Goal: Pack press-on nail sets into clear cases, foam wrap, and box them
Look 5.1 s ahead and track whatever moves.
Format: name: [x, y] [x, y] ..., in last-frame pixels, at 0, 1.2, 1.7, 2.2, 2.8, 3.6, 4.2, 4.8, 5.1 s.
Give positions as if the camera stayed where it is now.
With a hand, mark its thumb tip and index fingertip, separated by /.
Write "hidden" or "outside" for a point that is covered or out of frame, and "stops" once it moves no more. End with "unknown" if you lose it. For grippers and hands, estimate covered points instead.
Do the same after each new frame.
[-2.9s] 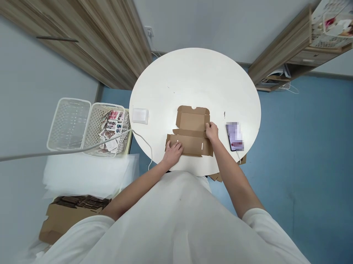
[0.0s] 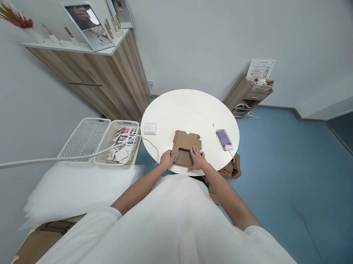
brown cardboard mailer box: [186, 149] [186, 149] [188, 147] [187, 147] [190, 145] [199, 138] stops
left hand: [174, 156]/[173, 153] [179, 166]/[178, 145] [182, 165]/[179, 145] [183, 165]/[179, 146] [186, 165]/[179, 144] [189, 153]/[189, 145] [188, 156]/[184, 146] [154, 138]/[149, 133] [153, 132]/[147, 127]
right hand: [188, 171]/[190, 148] [189, 166]/[193, 146] [204, 153]/[201, 153] [198, 156]/[198, 158] [197, 156]/[201, 152] [207, 155]/[207, 148] [207, 156]/[211, 148] [163, 140]/[165, 139] [156, 128]/[159, 128]

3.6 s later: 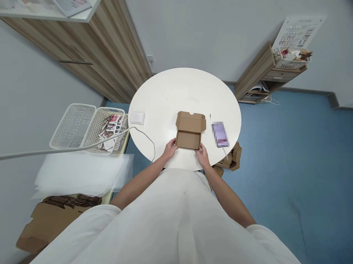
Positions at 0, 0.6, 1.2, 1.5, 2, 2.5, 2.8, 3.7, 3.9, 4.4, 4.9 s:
brown cardboard mailer box: [190, 132] [190, 129] [190, 129] [190, 129] [190, 129] [190, 129] [190, 129] [190, 129] [190, 129] [185, 130] [180, 127]
white foam-wrapped nail case: [137, 117] [137, 117] [137, 117] [140, 118] [150, 130] [181, 131] [188, 135] [188, 139] [188, 140] [183, 138] [183, 138]
left hand: [176, 148]/[178, 138] [175, 150]/[174, 139] [141, 128]/[136, 123] [141, 122]/[135, 116] [145, 131]/[145, 127] [174, 135]/[174, 129] [184, 139]/[185, 132] [184, 149]/[186, 146] [182, 146]/[185, 142] [172, 142]/[176, 138] [163, 127]/[165, 128]
right hand: [196, 151]/[199, 142] [196, 152]/[203, 143] [149, 133]/[153, 130] [142, 118]/[147, 117] [152, 131]/[155, 128] [183, 137]/[185, 131] [192, 142]/[194, 135] [194, 147]/[190, 145] [195, 145]/[192, 141] [194, 141]/[194, 140] [199, 128]/[196, 130]

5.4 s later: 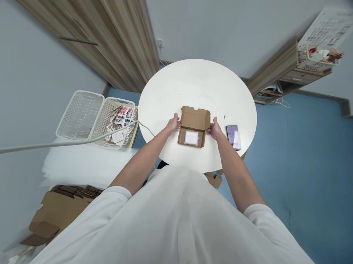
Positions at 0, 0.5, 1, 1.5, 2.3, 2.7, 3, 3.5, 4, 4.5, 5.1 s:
brown cardboard mailer box: [193, 127] [197, 130] [197, 140] [197, 140] [196, 141] [198, 140] [198, 137] stops
left hand: [175, 113]/[180, 119] [179, 119]/[185, 119] [183, 130]/[187, 131] [192, 148]/[188, 140] [189, 154]/[186, 139] [189, 146]/[186, 132] [188, 136]/[185, 128] [187, 135]/[185, 126] [187, 135]/[186, 127] stops
right hand: [217, 116]/[209, 126] [224, 123]/[208, 129] [222, 134]/[210, 133] [206, 146]/[206, 142] [201, 160]/[206, 144] [210, 148]/[213, 137] [214, 136]/[211, 131] [213, 134]/[210, 131] [212, 136]/[209, 132] [213, 136]/[210, 136] [214, 136]/[210, 132]

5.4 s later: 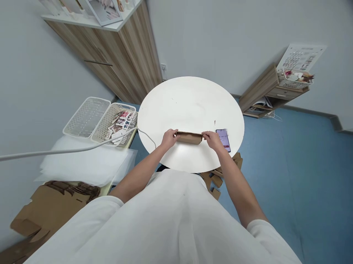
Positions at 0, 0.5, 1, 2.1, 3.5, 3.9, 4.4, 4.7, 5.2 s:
brown cardboard mailer box: [189, 138] [190, 137] [190, 137] [187, 143] [242, 185] [260, 177] hidden hidden hidden
left hand: [179, 136]/[180, 131] [180, 136]/[180, 131] [180, 137]/[181, 132] [178, 148]/[177, 143] [233, 184]/[233, 169] [253, 182]/[247, 165] [234, 157]/[230, 144] [181, 149]/[178, 142] [120, 161]/[116, 156]
right hand: [205, 136]/[200, 134] [205, 136]/[201, 137] [205, 136]/[202, 133] [197, 150]/[196, 147] [248, 199]/[250, 198] [257, 189]/[264, 190] [245, 160]/[248, 153] [204, 148]/[205, 140] [138, 152]/[139, 145]

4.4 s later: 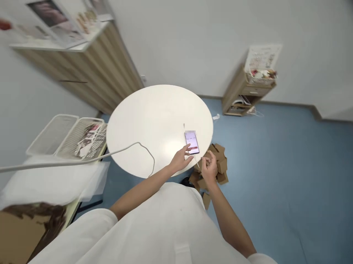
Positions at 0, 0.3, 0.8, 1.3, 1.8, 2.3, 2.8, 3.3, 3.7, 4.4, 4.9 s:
press-on nail card: hidden hidden hidden hidden [69, 148] [73, 149] [72, 147] [85, 154] [109, 153] [120, 147] [119, 144]
left hand: [193, 157]/[191, 145] [141, 156]/[139, 149] [77, 176]/[76, 171] [63, 166]/[63, 163] [64, 149]/[73, 148] [66, 147]/[80, 147] [70, 147]/[78, 150] [87, 153]/[90, 152] [111, 151]/[113, 151] [117, 157]/[121, 150] [117, 148]/[123, 144]
right hand: [205, 160]/[209, 152] [162, 152]/[165, 144] [94, 165]/[99, 157] [80, 150]/[85, 145] [81, 149]/[81, 146] [82, 151]/[83, 150] [83, 145]/[79, 143] [92, 150]/[95, 145] [116, 160]/[114, 151] [126, 153]/[126, 146] [123, 155]/[126, 149]

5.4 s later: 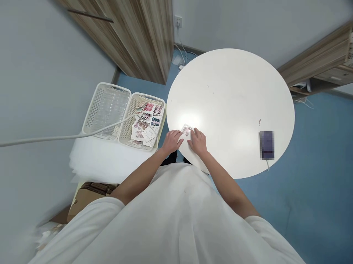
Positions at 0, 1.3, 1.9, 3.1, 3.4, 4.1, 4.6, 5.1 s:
press-on nail card: [186, 132] [180, 125] [179, 121] stops
clear plastic nail case: hidden hidden hidden hidden hidden [113, 131] [116, 125] [108, 125]
left hand: [183, 139]/[184, 133] [180, 139]/[179, 131] [180, 135]/[177, 126] [143, 163]/[141, 156] [127, 169]/[127, 163] [111, 135]/[112, 131] [115, 130]/[113, 121] [110, 126]/[102, 121]
right hand: [189, 140]/[190, 131] [182, 139]/[183, 132] [182, 134]/[182, 127] [158, 157]/[153, 150] [145, 156]/[143, 151] [118, 132]/[116, 125] [118, 127]/[124, 127] [114, 127]/[116, 124]

